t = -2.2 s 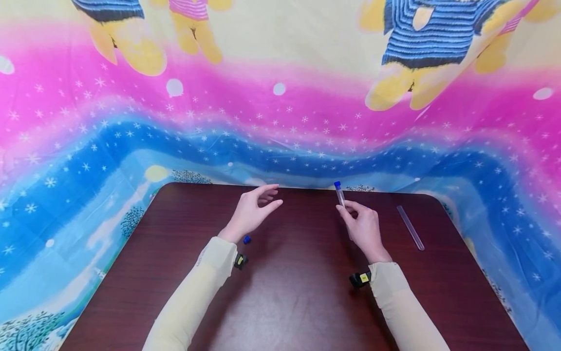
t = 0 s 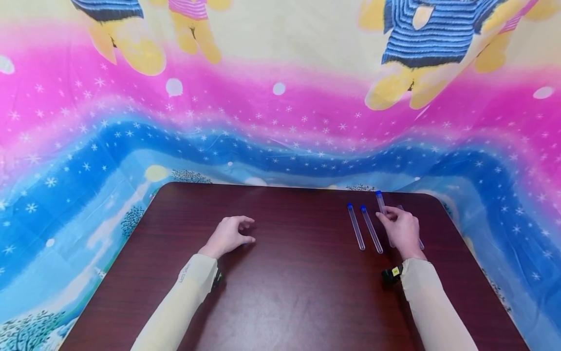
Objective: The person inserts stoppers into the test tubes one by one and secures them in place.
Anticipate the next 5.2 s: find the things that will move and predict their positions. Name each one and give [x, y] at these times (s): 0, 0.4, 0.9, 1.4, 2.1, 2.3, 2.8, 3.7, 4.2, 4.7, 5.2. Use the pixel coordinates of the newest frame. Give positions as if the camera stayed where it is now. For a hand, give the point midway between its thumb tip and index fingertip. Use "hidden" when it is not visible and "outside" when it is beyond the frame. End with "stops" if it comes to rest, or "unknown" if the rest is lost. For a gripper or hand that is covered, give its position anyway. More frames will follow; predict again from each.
clear test tube with blue stopper: [384, 213] [387, 216] [390, 225] [391, 228] [391, 229] stops
clear test tube: [415, 235] [415, 235] [415, 235] [415, 235] [415, 235] [415, 235] [415, 235] [415, 235] [409, 226] stops
small blue stopper: [247, 238] [247, 237] [247, 235] [249, 231] [253, 226] [255, 223] [257, 218] [259, 215] stops
left hand: [257, 231] [255, 237] [254, 237] [255, 232] [259, 228] [260, 225] [263, 220] [265, 218] stops
right hand: [385, 210] [388, 212] [389, 221] [389, 224] [389, 225] [389, 225] [393, 220] [414, 222] [414, 228] [416, 228] [413, 224]

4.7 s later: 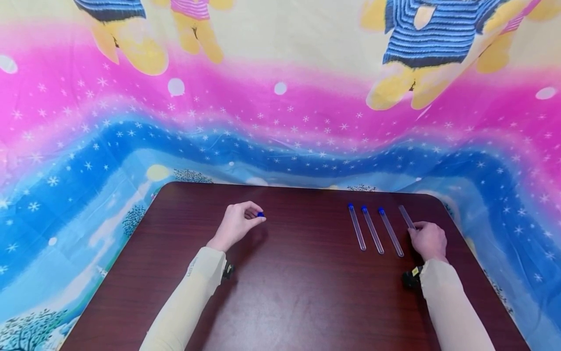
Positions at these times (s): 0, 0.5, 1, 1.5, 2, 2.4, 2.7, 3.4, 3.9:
clear test tube: [411, 226] [410, 222] [406, 218] [400, 213] [391, 209] [380, 208] [371, 208] [353, 211] [341, 212]
small blue stopper: [260, 214] [260, 213] [260, 210] [260, 209] [261, 207] [263, 205] [264, 202] [269, 197] [274, 193]
left hand: [266, 217] [265, 215] [266, 212] [266, 210] [266, 208] [268, 206] [270, 204] [275, 199] [281, 194]
right hand: [417, 228] [414, 225] [410, 220] [404, 214] [395, 209] [382, 208] [374, 207] [357, 210] [344, 213]

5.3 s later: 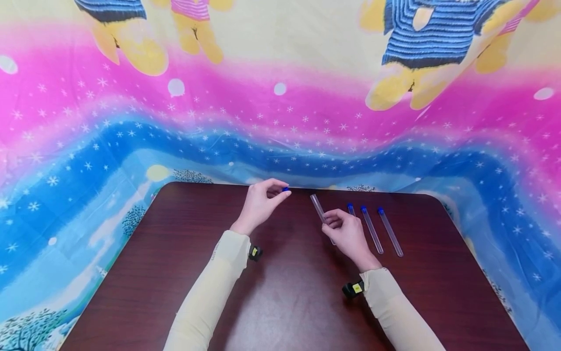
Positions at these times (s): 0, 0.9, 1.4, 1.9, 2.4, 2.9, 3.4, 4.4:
clear test tube: [323, 219] [316, 223] [314, 223] [313, 224] stops
small blue stopper: [286, 189] [292, 191] [295, 195] [296, 197] [298, 199] [299, 200] [297, 199] [302, 198]
left hand: [293, 190] [298, 190] [300, 194] [301, 196] [302, 199] [305, 202] [303, 199] [309, 200]
right hand: [326, 222] [318, 225] [316, 226] [315, 227] [314, 227] [313, 226] [308, 225] [307, 221]

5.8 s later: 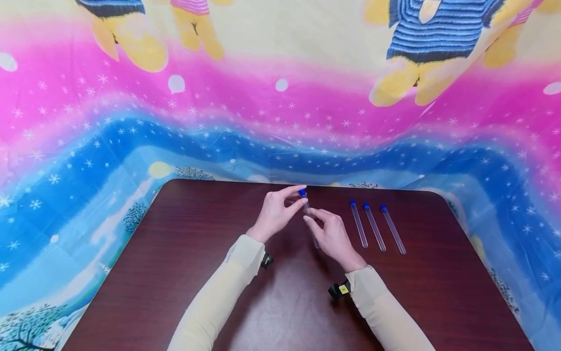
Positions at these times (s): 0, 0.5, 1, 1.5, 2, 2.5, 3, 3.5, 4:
clear test tube: [310, 220] [312, 217] [314, 215] [315, 216] [317, 215] [328, 207] [343, 203] [362, 203] [382, 206]
small blue stopper: [303, 193] [303, 192] [305, 191] [306, 192] [310, 192] [320, 184] [337, 181] [355, 182] [374, 186]
left hand: [310, 194] [310, 193] [313, 193] [313, 194] [317, 193] [316, 189] [308, 189] [298, 189] [290, 189]
right hand: [307, 215] [309, 211] [310, 210] [310, 210] [313, 210] [325, 203] [341, 201] [361, 198] [382, 203]

